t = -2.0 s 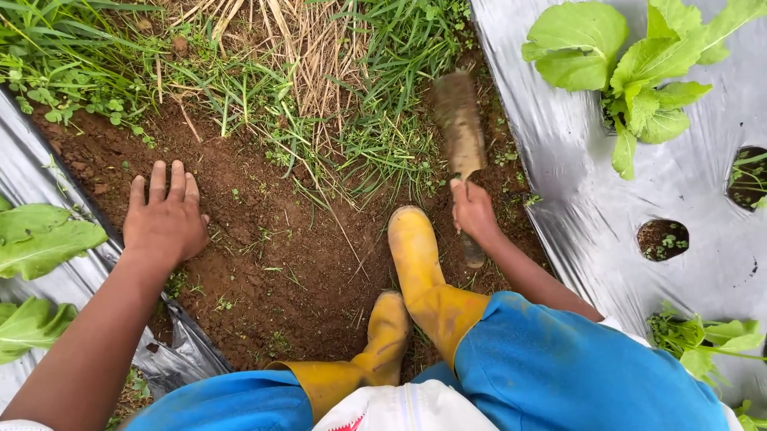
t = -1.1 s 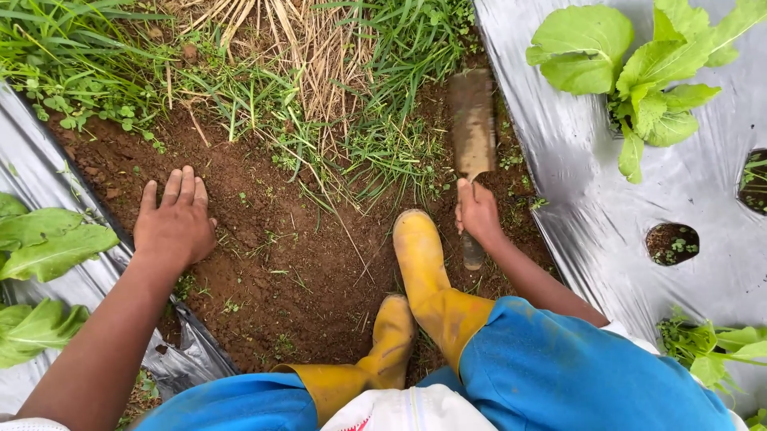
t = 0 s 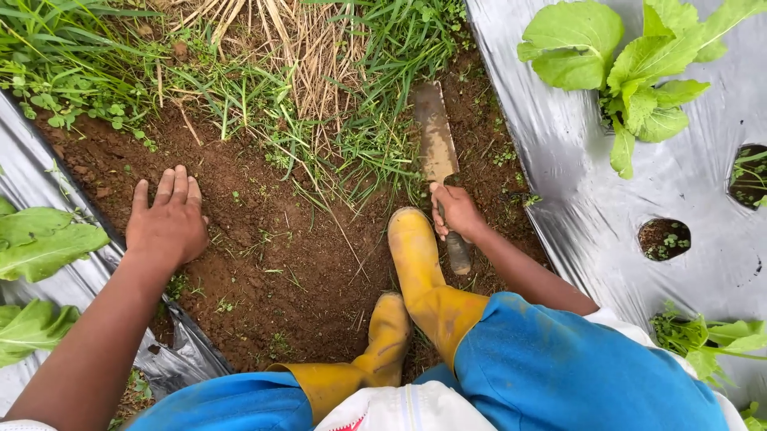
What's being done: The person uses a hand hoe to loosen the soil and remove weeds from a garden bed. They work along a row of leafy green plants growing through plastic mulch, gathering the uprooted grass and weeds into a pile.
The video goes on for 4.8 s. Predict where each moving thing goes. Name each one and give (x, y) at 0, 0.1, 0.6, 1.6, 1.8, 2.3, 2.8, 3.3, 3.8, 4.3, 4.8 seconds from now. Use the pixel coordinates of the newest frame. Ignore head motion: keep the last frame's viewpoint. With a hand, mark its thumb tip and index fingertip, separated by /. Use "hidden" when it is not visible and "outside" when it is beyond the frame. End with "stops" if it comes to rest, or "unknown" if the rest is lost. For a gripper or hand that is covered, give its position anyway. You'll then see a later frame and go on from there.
flat-bladed hand hoe: (440, 162) (423, 169) (452, 152) (429, 163) (415, 180) (438, 157) (425, 147) (394, 161) (422, 156) (442, 143) (485, 112)
pile of uprooted grass and weeds: (366, 147) (353, 144) (337, 152) (340, 153) (334, 150) (324, 156) (324, 156) (321, 155) (310, 153) stops
left hand: (204, 212)/(192, 177) (203, 211)/(192, 178) (202, 212)/(194, 179) (202, 209)/(194, 179) (203, 209)/(194, 177) (202, 210)/(195, 179) (204, 212)/(196, 181) (207, 211)/(196, 177) (214, 216)/(198, 185) stops
right hand: (438, 183)/(441, 204) (428, 197)/(442, 218) (438, 181)/(441, 203) (435, 190)/(440, 209) (426, 202)/(439, 222) (433, 180)/(431, 204) (429, 164)/(429, 189) (407, 174)/(419, 197) (430, 175)/(433, 199) (447, 160)/(441, 186) (469, 147)/(474, 165)

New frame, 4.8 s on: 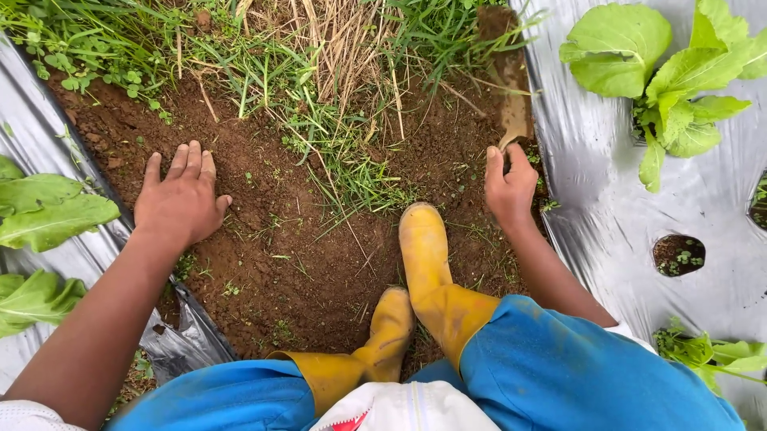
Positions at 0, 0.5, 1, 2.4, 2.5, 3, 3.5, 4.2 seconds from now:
flat-bladed hand hoe: (513, 114) (502, 112) (515, 104) (508, 109) (519, 97) (483, 94) stops
right hand: (493, 148)/(495, 167) (489, 146)/(479, 165) (493, 138)/(481, 157) (491, 136)/(487, 161) (495, 131)/(489, 151) (476, 122)/(466, 151) (481, 118)/(468, 145) (475, 113)/(466, 139)

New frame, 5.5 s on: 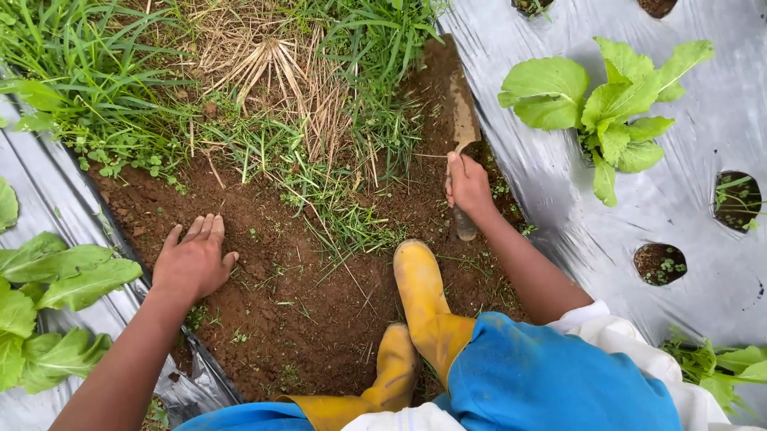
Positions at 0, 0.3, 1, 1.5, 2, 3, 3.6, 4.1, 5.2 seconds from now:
flat-bladed hand hoe: (463, 126) (456, 137) (471, 153) (470, 156) (448, 152) (425, 179) (418, 184) (413, 200) (441, 174)
pile of uprooted grass and weeds: (322, 189) (322, 189) (322, 189) (322, 189) (322, 189) (322, 189) (321, 171) stops
right hand: (454, 157)/(444, 179) (454, 168)/(451, 192) (463, 181)/(457, 206) (464, 186)/(457, 208) (437, 186)/(431, 206) (428, 196)/(428, 219) (427, 201)/(428, 224) (433, 206)/(432, 232) (445, 194)/(436, 217)

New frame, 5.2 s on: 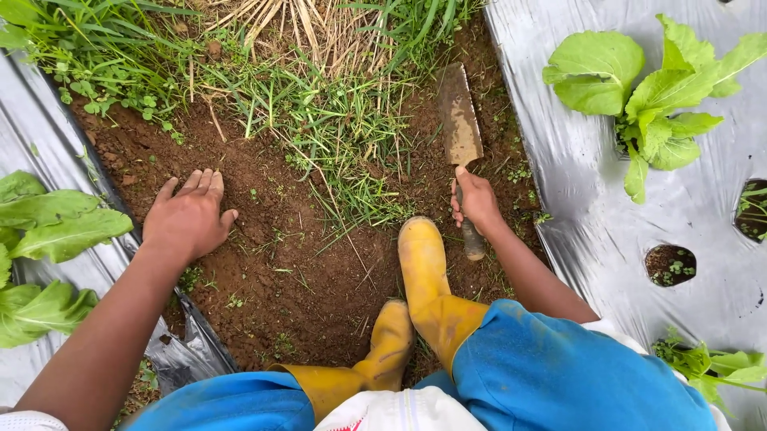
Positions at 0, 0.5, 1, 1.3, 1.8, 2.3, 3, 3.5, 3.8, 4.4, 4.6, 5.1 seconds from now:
flat-bladed hand hoe: (463, 146) (459, 160) (459, 155) (493, 147) (494, 141) (464, 145) (457, 135) (415, 163) (425, 153) (421, 149) (429, 159) (555, 48)
pile of uprooted grass and weeds: (340, 134) (340, 134) (340, 134) (340, 134) (340, 134) (340, 134) (340, 134) (337, 132) (331, 129) (335, 128) (334, 127) (329, 118)
right hand: (464, 168)/(451, 192) (462, 180)/(451, 205) (457, 172)/(453, 199) (472, 172)/(464, 190) (477, 173)/(474, 191) (458, 179)/(455, 199) (447, 161)/(443, 186) (422, 176)/(427, 200) (435, 169)/(435, 193) (432, 169)/(428, 193) (436, 176)/(435, 199) (512, 77)/(494, 89)

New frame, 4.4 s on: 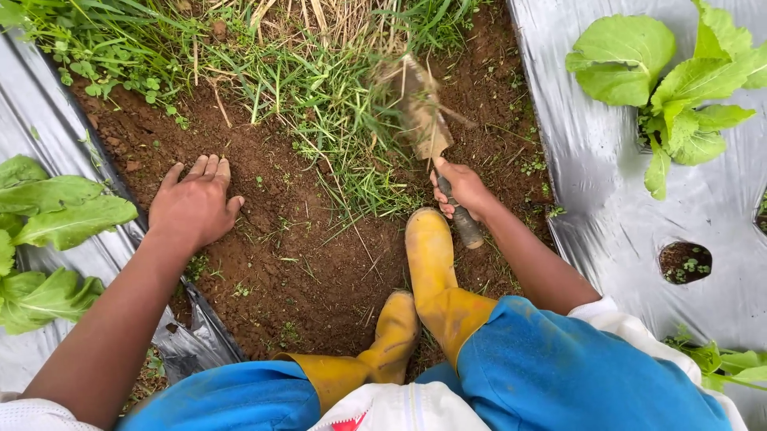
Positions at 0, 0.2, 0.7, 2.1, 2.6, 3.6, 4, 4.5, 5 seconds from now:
flat-bladed hand hoe: (429, 138) (437, 148) (577, 32) (478, 52) (483, 47) (432, 125) (499, 18) (435, 88) (452, 74)
pile of uprooted grass and weeds: (340, 114) (340, 113) (335, 103) (335, 103) (335, 103) (337, 99) (338, 93) (334, 96) (341, 95)
left hand: (235, 204)/(223, 183) (237, 202)/(224, 178) (242, 201)/(226, 165) stops
right hand: (440, 159)/(434, 184) (444, 167)/(442, 190) (529, 63)/(509, 76) (467, 84)/(460, 110) (472, 76)/(466, 100) (445, 150)/(454, 170) (474, 50)/(458, 72) (444, 123)/(441, 143) (446, 95)/(445, 123)

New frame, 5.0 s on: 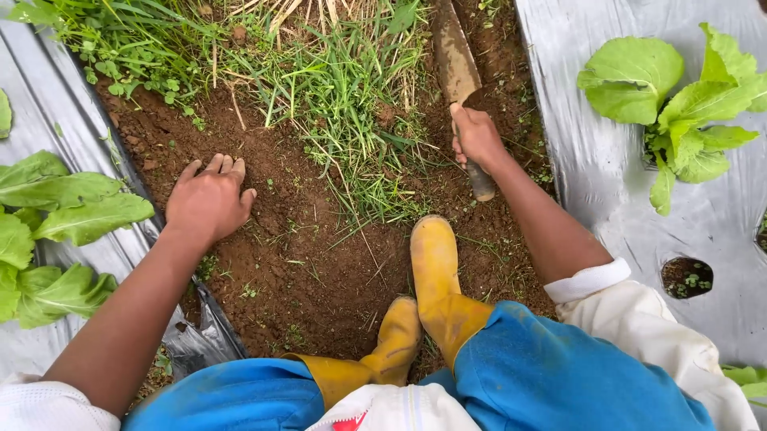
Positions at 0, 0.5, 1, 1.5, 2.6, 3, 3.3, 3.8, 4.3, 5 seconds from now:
flat-bladed hand hoe: (460, 84) (426, 117) (413, 138) (447, 142) (473, 172) (477, 192) (508, 200) (465, 179) (434, 180) (416, 180)
left hand: (248, 196)/(237, 167) (246, 195)/(237, 168) (240, 191)/(229, 170) (234, 183)/(228, 169) (242, 191)/(235, 163) (243, 191)/(236, 160) (240, 192)/(235, 160) (240, 192)/(235, 162) (334, 207)/(341, 173) (359, 216)/(356, 187)
right hand: (454, 105)/(452, 132) (429, 139)/(428, 163) (416, 162)/(422, 184) (447, 167)/(448, 191) (472, 196)/(469, 218) (485, 209)/(478, 235) (494, 223)/(487, 238) (464, 209)/(462, 228) (451, 207)/(445, 237) (442, 216)/(440, 246)

